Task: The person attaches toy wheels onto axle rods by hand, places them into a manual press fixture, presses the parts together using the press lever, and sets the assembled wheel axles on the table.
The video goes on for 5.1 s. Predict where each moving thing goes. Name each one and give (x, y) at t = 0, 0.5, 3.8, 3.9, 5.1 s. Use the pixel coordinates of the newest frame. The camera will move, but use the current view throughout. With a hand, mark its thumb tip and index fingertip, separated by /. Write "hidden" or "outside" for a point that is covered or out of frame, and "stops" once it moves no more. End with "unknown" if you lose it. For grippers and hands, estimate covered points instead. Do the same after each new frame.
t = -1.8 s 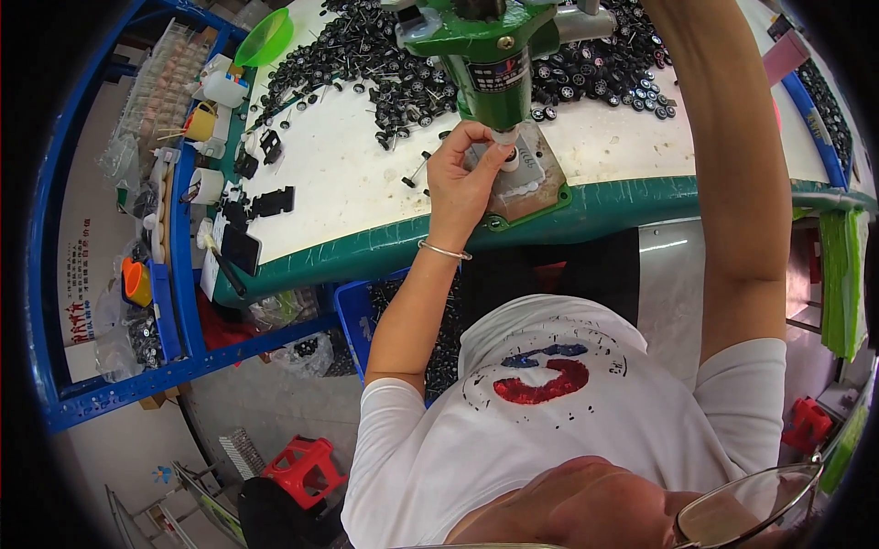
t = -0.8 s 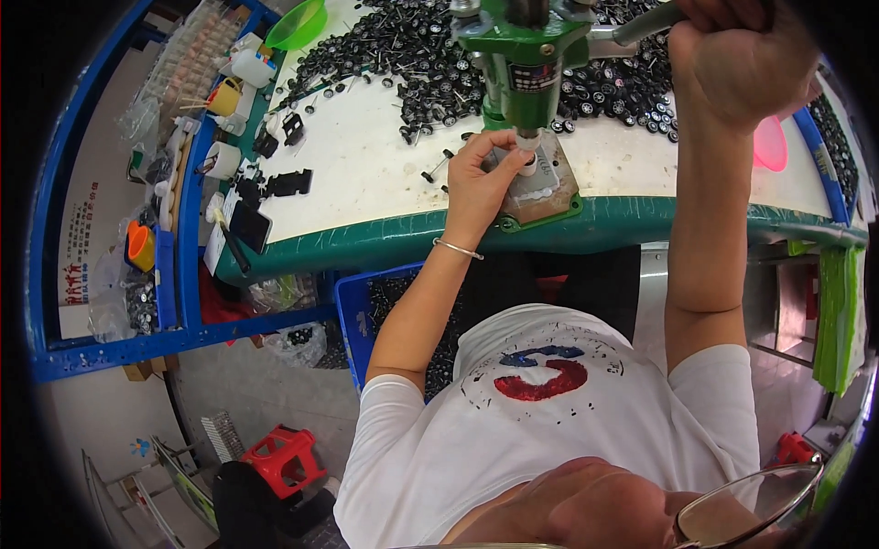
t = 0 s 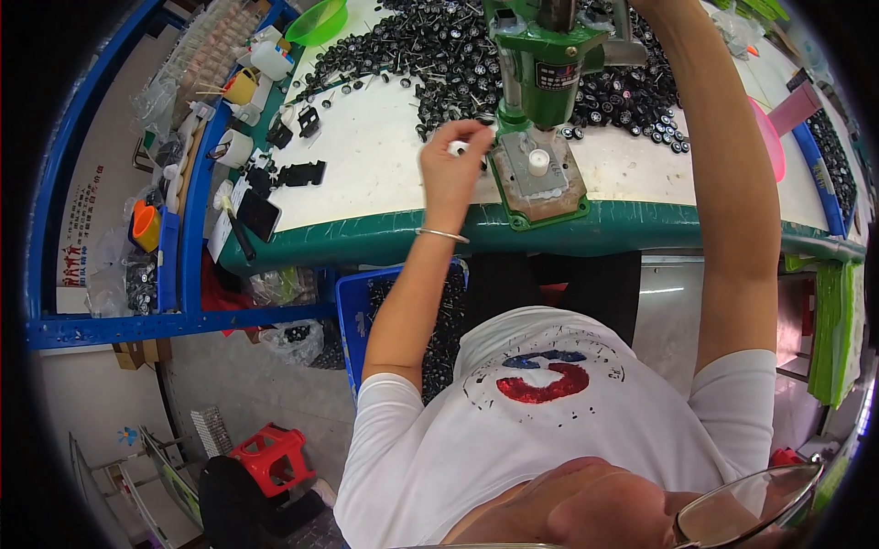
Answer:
axle with black wheels: (474, 140) (473, 174) (473, 174) (473, 174) hidden
left hand: (489, 136)/(484, 131) (445, 144)/(439, 145) (422, 153)/(419, 151) (436, 170)/(428, 164) (416, 148)/(410, 135)

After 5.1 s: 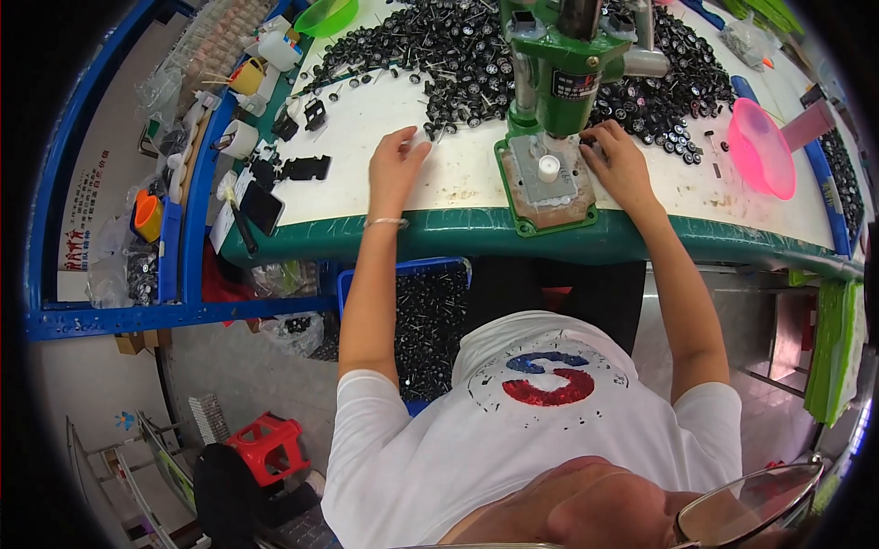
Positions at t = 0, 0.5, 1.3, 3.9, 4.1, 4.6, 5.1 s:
axle with black wheels: hidden (480, 132) (486, 147) (485, 149) (479, 173) stops
black toy wheel: (588, 141) (589, 138) (551, 165) hidden hidden hidden hidden
black toy wheel: hidden hidden hidden hidden hidden (604, 128) (556, 158)
left hand: (424, 146)/(419, 133) (473, 138)/(473, 129) (488, 155)/(489, 142) (491, 148)/(488, 148) (481, 164)/(468, 166) (475, 128)/(466, 128) (471, 132)/(468, 124)
right hand: (588, 148)/(588, 135) (587, 145)/(589, 134) (551, 180)/(546, 155) unknown

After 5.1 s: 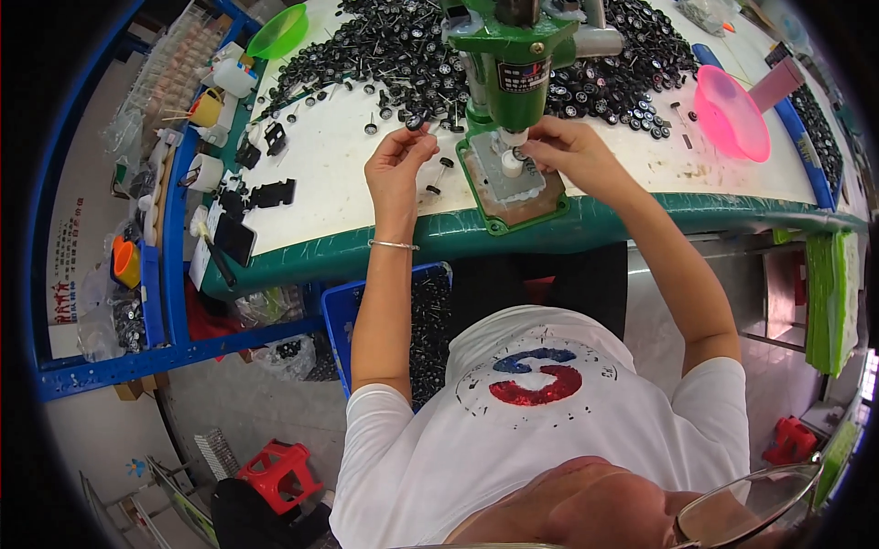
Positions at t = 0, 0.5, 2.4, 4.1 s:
axle with black wheels: (415, 128) (502, 150) (508, 150) hidden
left hand: (429, 137)/(425, 130) (502, 162)/(499, 151) (511, 153)/(509, 148) (461, 157)/(460, 140)

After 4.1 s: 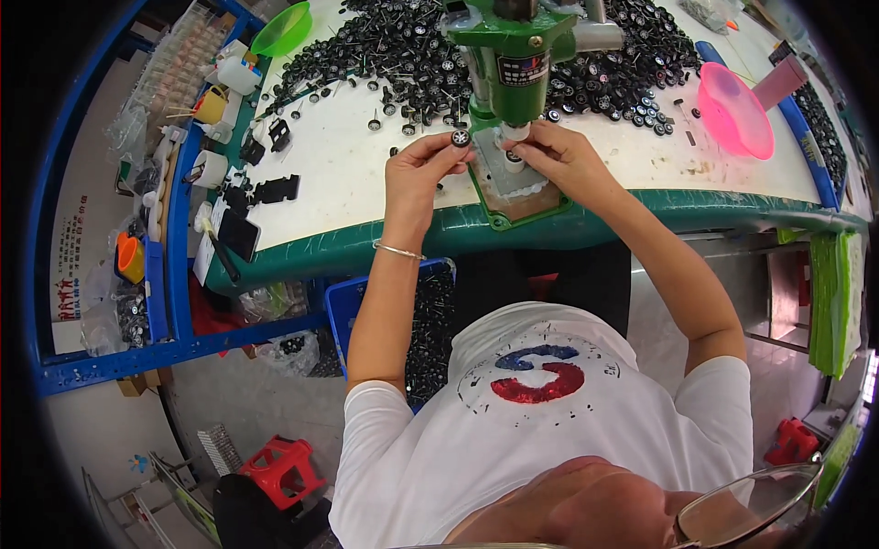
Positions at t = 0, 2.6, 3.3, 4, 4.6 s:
axle with black wheels: (460, 143) (392, 174) (425, 185) stops
axle with black wheels: hidden hidden (388, 130) (431, 152) (500, 145)
black toy wheel: hidden hidden (567, 111) (557, 130) (514, 156)
left hand: (462, 153)/(460, 137) (413, 168)/(404, 167) (388, 137)/(384, 139) (435, 158)/(432, 139) (496, 155)/(496, 143)
right hand: (519, 151)/(509, 149) outside (573, 115)/(573, 107) (562, 140)/(556, 127) (521, 162)/(510, 139)

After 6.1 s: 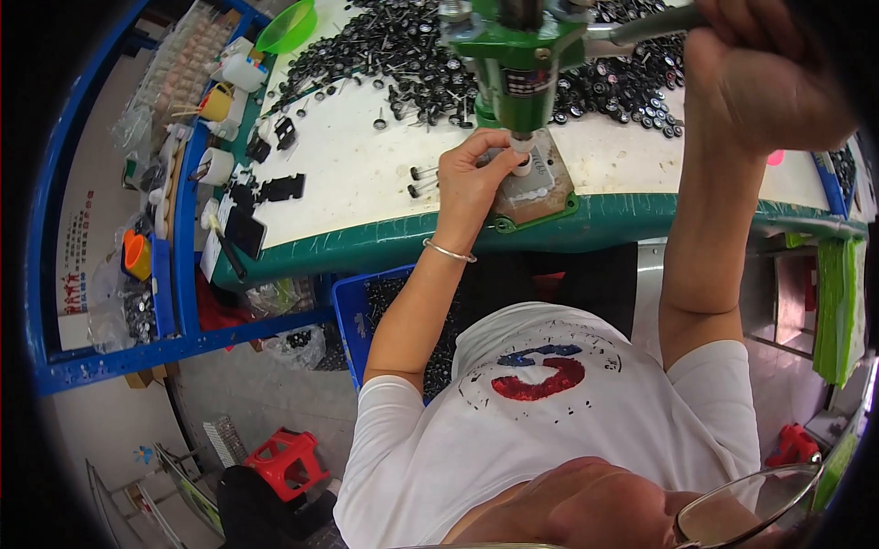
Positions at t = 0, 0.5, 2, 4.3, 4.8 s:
axle with black wheels: (521, 155) (505, 161) (423, 177) stops
axle with black wheels: hidden hidden (431, 151) (522, 157) (497, 138)
black toy wheel: hidden hidden (562, 126) (524, 164) (503, 152)
left hand: (521, 155)/(519, 147) (520, 147)/(517, 138) (430, 156)/(427, 138) (524, 155)/(523, 145) (498, 137)/(494, 129)

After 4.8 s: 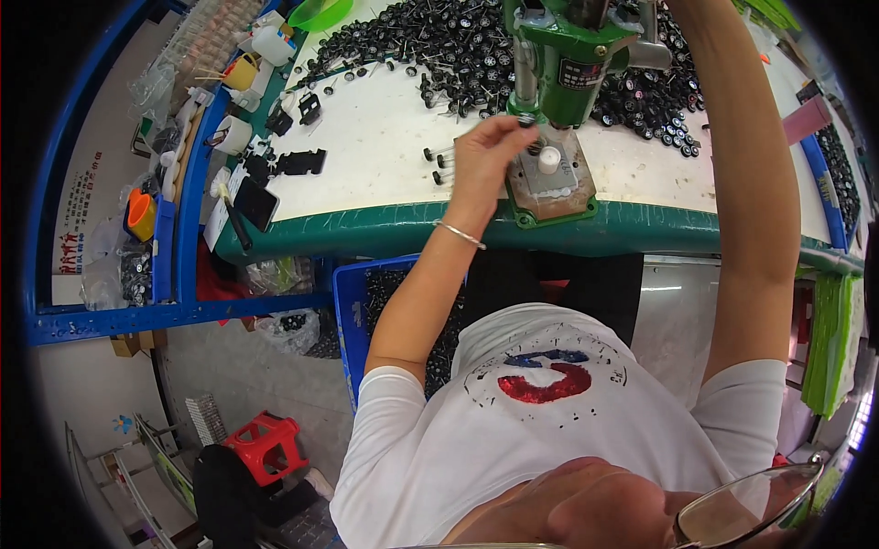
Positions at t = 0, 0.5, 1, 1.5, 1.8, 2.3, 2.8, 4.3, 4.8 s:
axle with black wheels: (448, 176) (476, 168) hidden hidden hidden hidden hidden hidden hidden
axle with black wheels: (449, 159) (484, 157) hidden hidden hidden hidden hidden hidden hidden
axle with black wheels: (529, 135) (487, 153) hidden hidden hidden hidden hidden hidden hidden
axle with black wheels: hidden hidden hidden (493, 117) (450, 132) (464, 150) (488, 146) (551, 149) (546, 152)
black toy wheel: hidden hidden (604, 121) (593, 115) (603, 124) (604, 122) (548, 157) stops
left hand: (530, 133)/(527, 125) (493, 165)/(481, 141) (378, 282)/(382, 251) (494, 122)/(497, 115) (463, 139)/(461, 130) (471, 157)/(472, 146) (492, 152)/(496, 142) (552, 153)/(555, 142) (548, 156)/(549, 147)

